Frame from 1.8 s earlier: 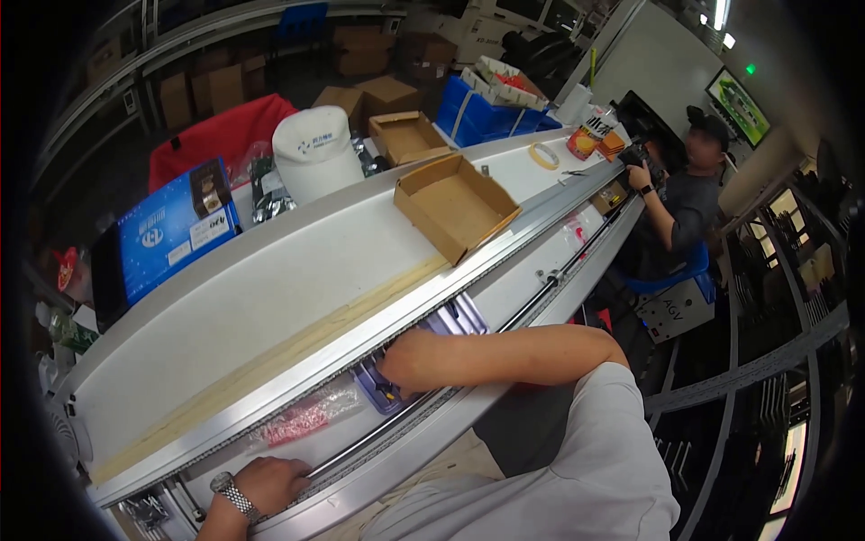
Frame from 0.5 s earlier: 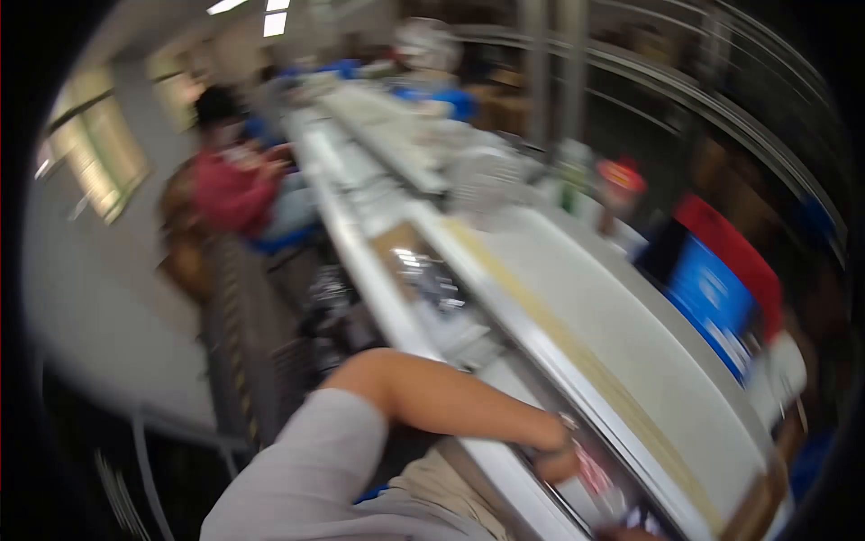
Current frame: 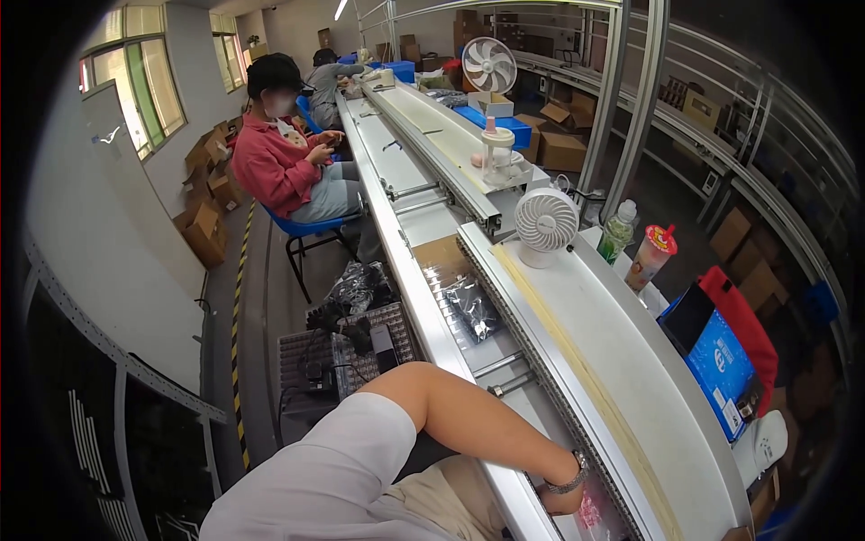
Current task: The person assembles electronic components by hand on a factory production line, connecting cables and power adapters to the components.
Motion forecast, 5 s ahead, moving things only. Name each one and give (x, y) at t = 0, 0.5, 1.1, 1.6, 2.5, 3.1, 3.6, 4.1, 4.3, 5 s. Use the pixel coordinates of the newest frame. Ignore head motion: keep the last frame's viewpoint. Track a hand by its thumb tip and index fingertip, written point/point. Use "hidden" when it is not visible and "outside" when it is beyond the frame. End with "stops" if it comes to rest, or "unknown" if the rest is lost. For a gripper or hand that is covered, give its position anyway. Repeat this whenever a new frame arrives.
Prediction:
left hand: (543, 509)/(539, 502) (530, 511)/(525, 508) (526, 489)/(522, 489) (535, 496)/(532, 497) (531, 494)/(530, 495) (531, 495)/(533, 498) (527, 485)/(530, 485) stops

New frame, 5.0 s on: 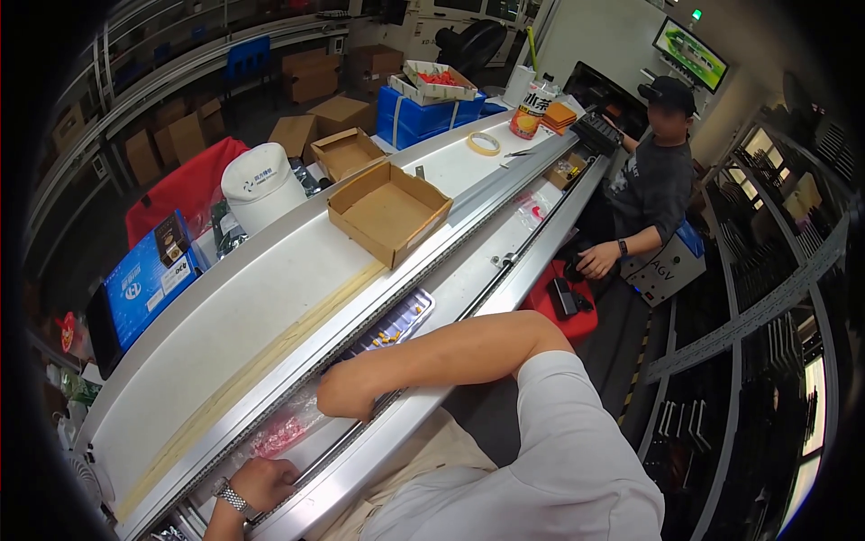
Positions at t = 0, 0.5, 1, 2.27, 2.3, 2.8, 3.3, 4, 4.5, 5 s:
left hand: (289, 492)/(290, 483) (289, 489)/(289, 483) (289, 492)/(292, 485) (285, 491)/(289, 483) (286, 491)/(290, 484) (289, 485)/(291, 471) (324, 473)/(320, 470) (306, 483)/(301, 482) (300, 484)/(304, 482) (287, 488)/(292, 479)
right hand: (368, 409)/(362, 405) (367, 413)/(362, 409) (367, 411)/(368, 410) (367, 411)/(366, 409) (366, 411)/(366, 409) (374, 413)/(373, 409) (394, 404)/(397, 399) (377, 415)/(367, 415) (365, 423)/(367, 416) (360, 417)/(361, 410)

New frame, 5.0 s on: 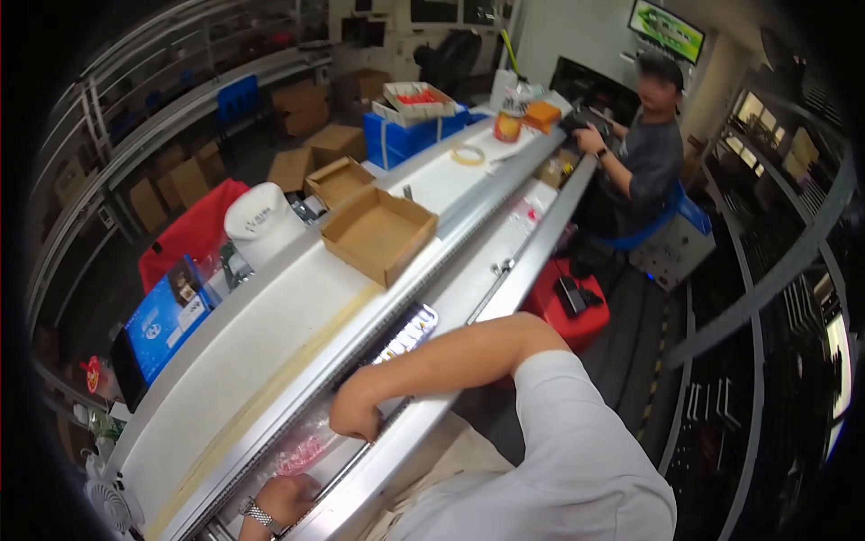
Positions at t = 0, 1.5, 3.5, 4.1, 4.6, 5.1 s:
green plastic drink bottle: (97, 423) (97, 423) (99, 430) (117, 422) (113, 400) (89, 449)
left hand: (311, 507)/(316, 499) (334, 479)/(338, 472) unknown
right hand: (376, 436)/(377, 430) (387, 424)/(388, 411) (396, 441)/(387, 437) (393, 438)/(397, 429) (397, 436)/(401, 424) (382, 420)/(378, 415)

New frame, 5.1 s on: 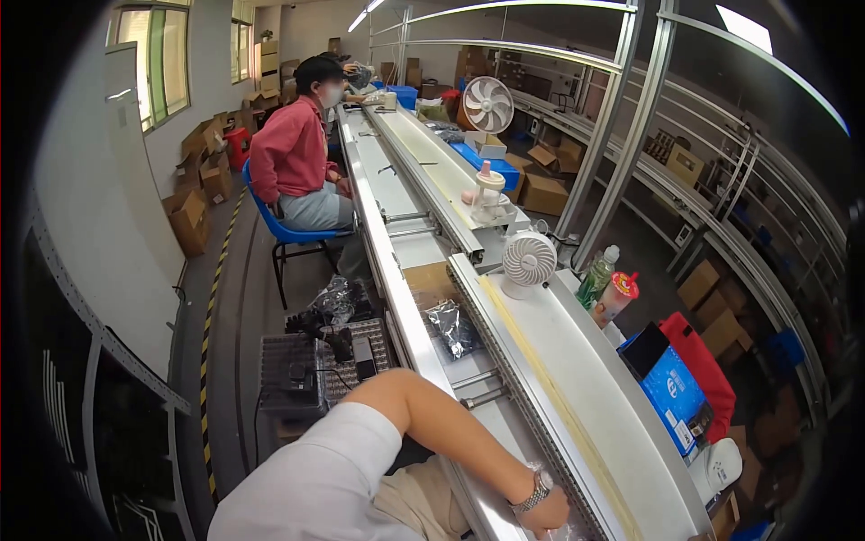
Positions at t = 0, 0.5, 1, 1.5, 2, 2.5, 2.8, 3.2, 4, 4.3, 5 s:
left hand: (542, 529)/(537, 520) (514, 528)/(509, 527) (517, 522)/(514, 528) (519, 520)/(515, 517) (513, 524)/(510, 524) (506, 525)/(510, 523) (512, 526)/(512, 523) (514, 520)/(509, 520) (517, 518)/(512, 519) unknown

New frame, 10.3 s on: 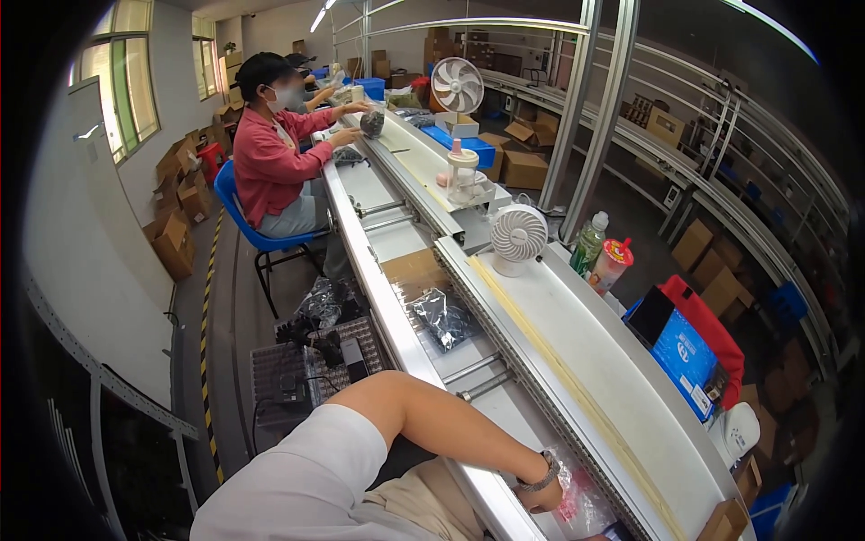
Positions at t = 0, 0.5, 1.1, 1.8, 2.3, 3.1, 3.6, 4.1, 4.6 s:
left hand: (526, 504)/(522, 505) (513, 508)/(516, 508) (501, 492)/(510, 493) (505, 487)/(513, 488) (502, 489)/(506, 491) (504, 512)/(511, 507) (500, 498)/(504, 495) (504, 498)/(503, 497) (526, 519)/(518, 516)
right hand: outside outside outside outside/(536, 540) outside outside outside outside outside

